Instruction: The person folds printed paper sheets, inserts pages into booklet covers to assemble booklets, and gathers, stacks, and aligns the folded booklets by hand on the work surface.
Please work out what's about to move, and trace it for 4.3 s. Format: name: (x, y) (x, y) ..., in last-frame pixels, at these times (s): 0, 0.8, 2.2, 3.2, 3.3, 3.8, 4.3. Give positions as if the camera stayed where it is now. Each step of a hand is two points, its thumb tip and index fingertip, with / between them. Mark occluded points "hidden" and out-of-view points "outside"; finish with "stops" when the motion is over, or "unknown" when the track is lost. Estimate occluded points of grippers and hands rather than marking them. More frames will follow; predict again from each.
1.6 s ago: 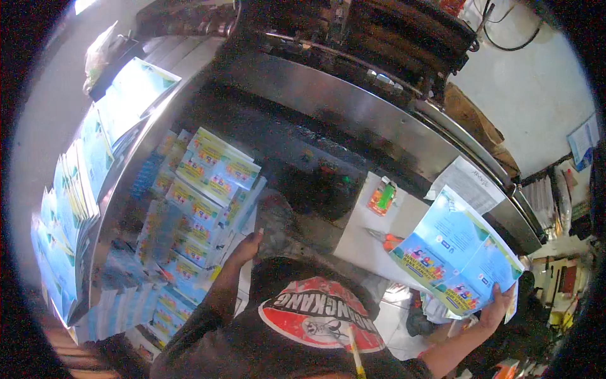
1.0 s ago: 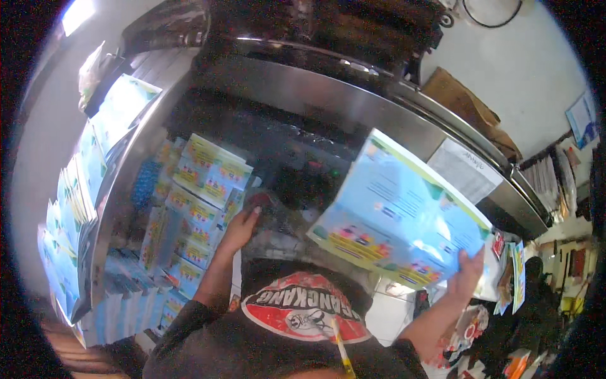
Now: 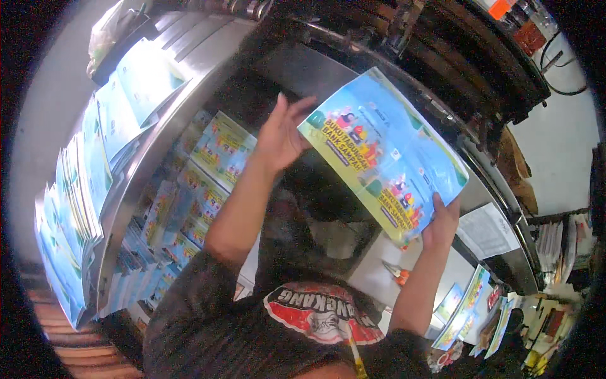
unfolded blue booklet with inner pages: (383, 153) (340, 141) (361, 192) (373, 137) (375, 135) (400, 139) (413, 145)
left hand: (299, 102)/(322, 106) (276, 136)/(277, 126) (325, 169)/(329, 159) (338, 112)/(341, 109) (340, 109)/(341, 107) (363, 104)/(363, 108) (380, 121)/(382, 123)
right hand: (434, 195)/(450, 179) (412, 168)/(418, 146) (405, 189)/(409, 171) (420, 135)/(426, 122) (424, 133)/(430, 122) (446, 132)/(438, 121) (482, 210)/(465, 175)

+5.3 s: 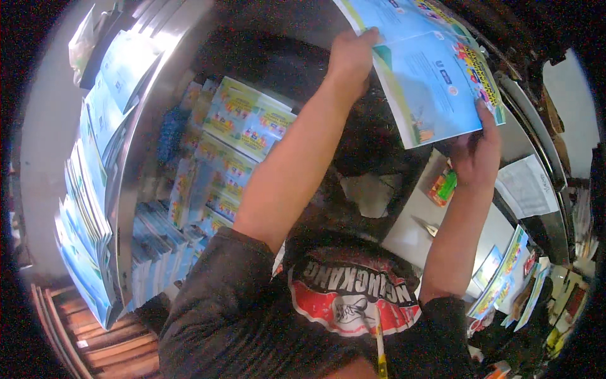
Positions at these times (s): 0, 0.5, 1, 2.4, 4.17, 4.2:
unfolded blue booklet with inner pages: (426, 57) (418, 47) (413, 45) (415, 47) (416, 52) (414, 53)
left hand: (377, 29)/(379, 34) (363, 15)/(362, 22) (191, 324)/(35, 265) (138, 123)/(117, 105) (143, 117)/(126, 101) (144, 116)/(126, 100)
right hand: (476, 99)/(470, 92) (454, 98)/(456, 87) (444, 102)/(452, 90) (436, 107)/(443, 93) (434, 117)/(439, 101) (433, 118)/(439, 103)

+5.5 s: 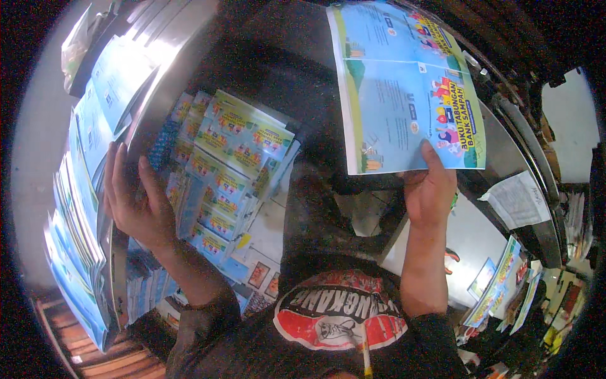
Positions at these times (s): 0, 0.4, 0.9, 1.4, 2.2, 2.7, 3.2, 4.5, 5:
unfolded blue booklet with inner pages: (407, 78) (404, 81) (404, 82) (406, 81) (404, 83) (403, 83) (407, 79) (398, 82) (391, 92)
right hand: (427, 145)/(436, 126) (422, 148)/(429, 130) (427, 147)/(435, 130) (429, 148)/(435, 131) (426, 150)/(436, 133) (423, 151)/(431, 132) (428, 141)/(432, 129) (411, 147)/(418, 131) (412, 154)/(418, 141)

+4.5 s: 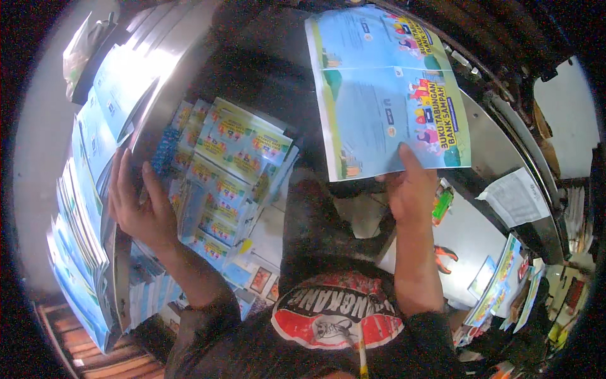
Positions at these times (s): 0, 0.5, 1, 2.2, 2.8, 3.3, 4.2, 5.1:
unfolded blue booklet with inner pages: (386, 83) (380, 93) (384, 89) (385, 89) (387, 86) (340, 167) (369, 233) (376, 217)
left hand: (142, 163)/(126, 149) (144, 166)/(128, 150) (144, 166)/(127, 150) (146, 167)/(130, 152) (147, 168)/(130, 152) (196, 180)/(174, 143) (256, 274)/(251, 283) (239, 291)/(244, 305)
right hand: (401, 147)/(408, 131) (402, 153)/(409, 141) (404, 152)/(410, 135) (418, 147)/(422, 127) (416, 143)/(418, 126) (410, 241)/(413, 209) (474, 216)/(472, 203) (484, 233)/(493, 233)

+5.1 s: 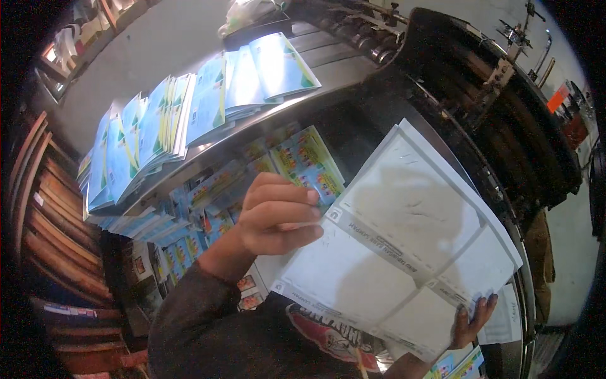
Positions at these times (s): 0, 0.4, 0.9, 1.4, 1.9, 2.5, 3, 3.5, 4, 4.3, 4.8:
unfolded blue booklet with inner pages: (398, 246) (386, 245) (381, 273) outside outside stops
folded blue and yellow booklet: (466, 366) (466, 366) (466, 366) (466, 366) (466, 366) outside outside outside (448, 378) outside outside
folded blue and yellow booklet: hidden hidden hidden hidden hidden (427, 376) (409, 367) (439, 373) outside outside outside
folded blue and yellow booklet: (436, 378) (436, 378) (436, 378) (436, 378) (436, 378) (436, 378) (436, 378) outside (454, 372) outside outside
left hand: (316, 226)/(319, 232) (320, 215)/(321, 199) (333, 217)/(335, 210) (410, 333)/(428, 326) (438, 269)/(447, 259) (266, 225)/(266, 220) (268, 281)/(269, 276) (393, 356)/(398, 346) (438, 361)/(457, 339) (427, 370)/(445, 349) (425, 372)/(440, 355)
right hand: (458, 312)/(466, 307) (443, 312)/(454, 299) (401, 324)/(420, 311) outside outside outside outside outside outside outside outside

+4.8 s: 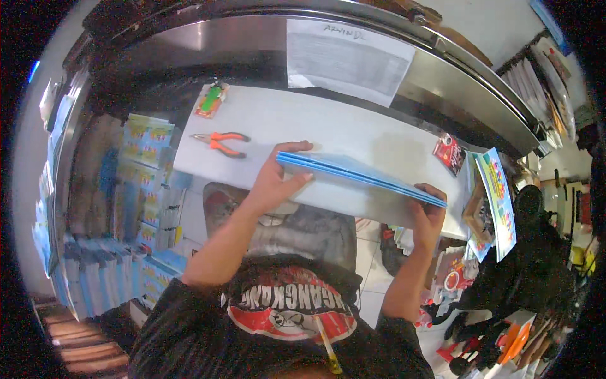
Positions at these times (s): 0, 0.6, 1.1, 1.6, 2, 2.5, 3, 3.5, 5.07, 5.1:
folded blue and yellow booklet: (360, 180) (318, 163) (310, 168) (318, 172) (352, 154) (337, 179) outside (157, 36) stops
folded blue and yellow booklet: (360, 177) (318, 160) hidden hidden hidden hidden (306, 168) (306, 168) (429, 53) (421, 26)
folded blue and yellow booklet: (360, 173) (317, 157) hidden hidden hidden hidden hidden hidden (293, 167) (293, 167)
left hand: (308, 177)/(301, 146) (312, 179)/(305, 145) (321, 164)/(324, 140) (332, 170)/(331, 144) (305, 149)/(292, 135) (298, 165)/(280, 121) (203, 170)/(197, 148) (170, 134)/(161, 137) (188, 132)/(184, 134) (188, 131)/(184, 133)
right hand: (412, 202)/(425, 189) (331, 172)/(323, 158) (341, 163)/(342, 159) (351, 165)/(352, 160) (312, 242)/(304, 223) (336, 219)/(345, 190) (432, 26)/(427, 4) (323, 139)/(321, 111) (486, 81)/(485, 67) (500, 55)/(499, 43)

